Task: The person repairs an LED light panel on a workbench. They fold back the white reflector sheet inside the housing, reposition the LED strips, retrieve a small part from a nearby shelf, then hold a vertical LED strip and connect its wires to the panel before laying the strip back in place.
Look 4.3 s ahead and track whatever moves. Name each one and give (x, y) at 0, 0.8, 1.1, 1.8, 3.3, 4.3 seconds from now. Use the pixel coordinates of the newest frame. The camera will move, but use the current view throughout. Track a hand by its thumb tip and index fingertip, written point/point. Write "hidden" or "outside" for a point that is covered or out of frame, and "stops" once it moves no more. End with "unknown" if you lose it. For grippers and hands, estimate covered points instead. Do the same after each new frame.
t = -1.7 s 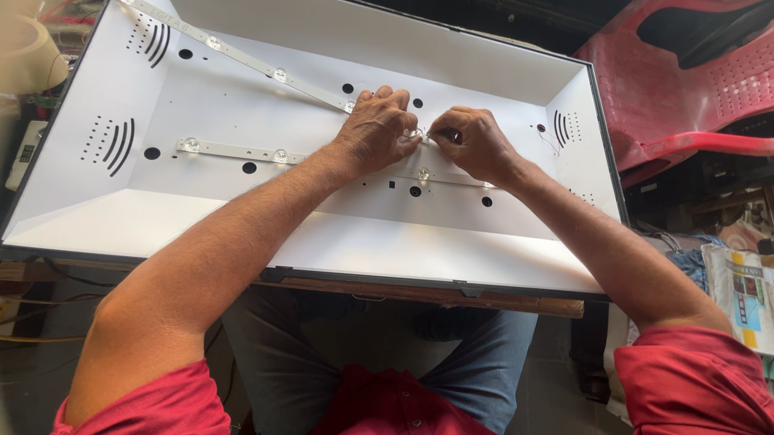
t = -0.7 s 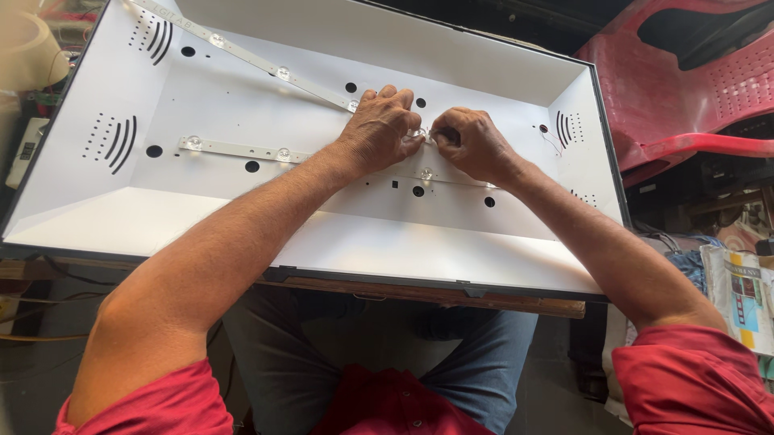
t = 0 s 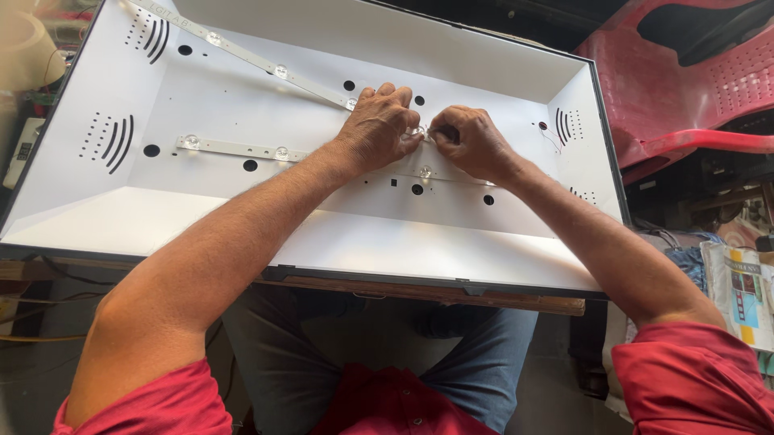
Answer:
left hand: (420, 140)/(408, 136) (420, 139)/(405, 137) (419, 139)/(406, 136) (419, 138)/(406, 137) (417, 153)/(410, 147) (407, 131)/(385, 94)
right hand: (437, 137)/(436, 132) (436, 134)/(436, 129) (435, 140)/(434, 136) (434, 139)/(433, 135) (439, 137)/(436, 137) (424, 139)/(420, 137)

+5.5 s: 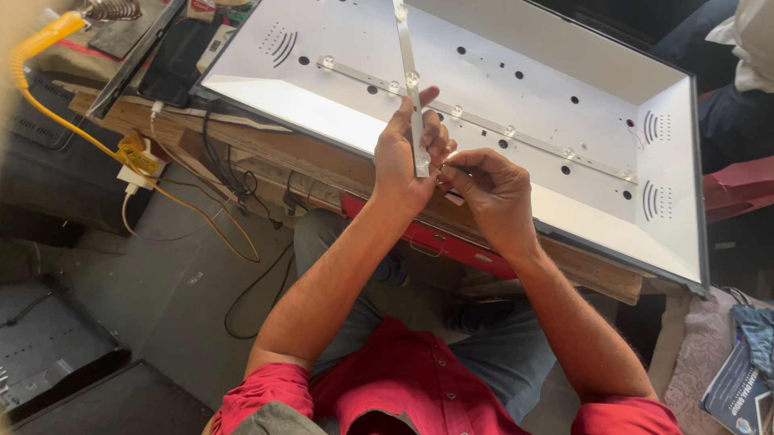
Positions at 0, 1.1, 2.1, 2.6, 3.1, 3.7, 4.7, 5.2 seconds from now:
small metal razor blade: (443, 179) hidden hidden hidden hidden (452, 171) (427, 172) (427, 173)
right hand: (448, 174)/(449, 165) (425, 176)/(426, 170) (428, 185)/(430, 178) (428, 182)/(430, 173) (429, 177)/(431, 173) (457, 188)/(448, 150) (431, 175)/(425, 166) (429, 178)/(424, 168)

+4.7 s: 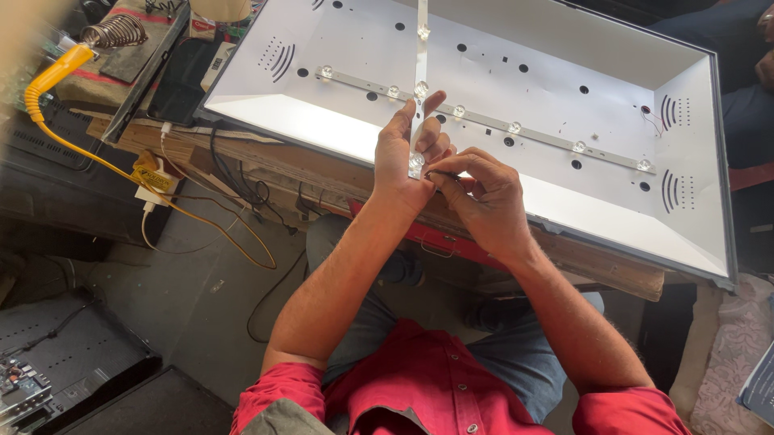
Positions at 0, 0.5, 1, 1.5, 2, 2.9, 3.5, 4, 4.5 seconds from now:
small metal razor blade: (433, 176) (434, 177) hidden hidden hidden hidden hidden (443, 190) hidden
right hand: (437, 179)/(431, 170) (435, 182)/(430, 172) (430, 185)/(428, 178) stops

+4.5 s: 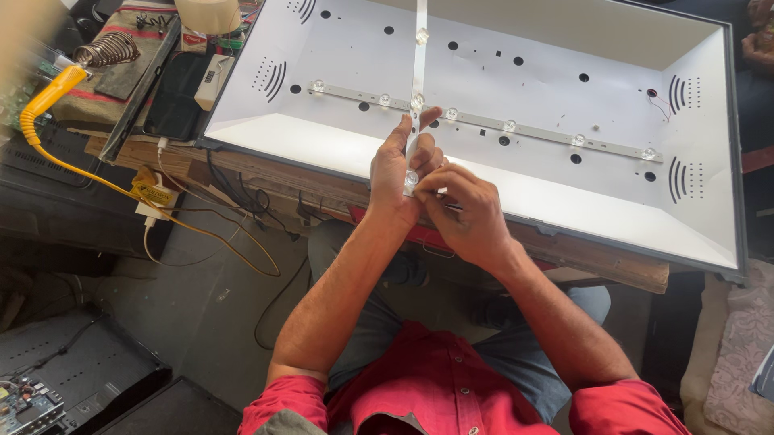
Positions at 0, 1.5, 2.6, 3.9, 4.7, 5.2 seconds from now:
right hand: (425, 195)/(420, 187) (419, 199)/(417, 191) (432, 227)/(433, 223) (421, 201)/(416, 188) stops

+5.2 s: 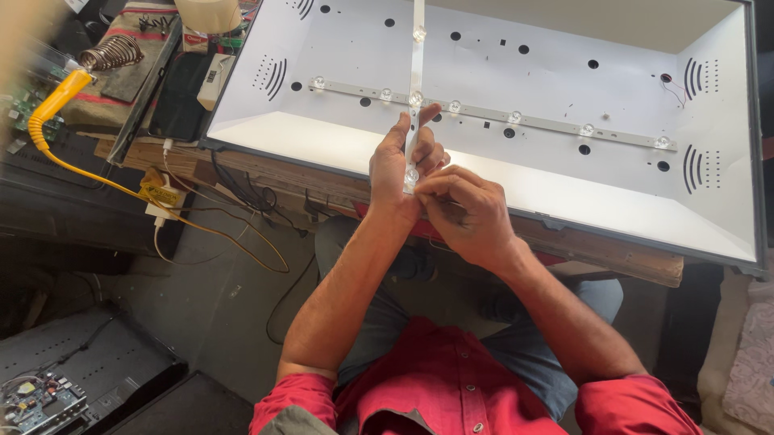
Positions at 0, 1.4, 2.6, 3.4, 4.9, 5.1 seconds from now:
white LED strip with round lenses: (416, 91) (431, 54) (425, 62) (426, 65) (415, 65) (415, 65)
left hand: (403, 112)/(439, 109) (416, 76)/(452, 69) (411, 87)/(446, 81) (411, 89)/(445, 84) (400, 83)/(438, 72) (399, 86)/(437, 73)
right hand: (425, 197)/(422, 188) (436, 149)/(432, 138) (431, 155)/(428, 147) (427, 165)/(423, 158) (480, 181)/(463, 141) (458, 174)/(450, 165)

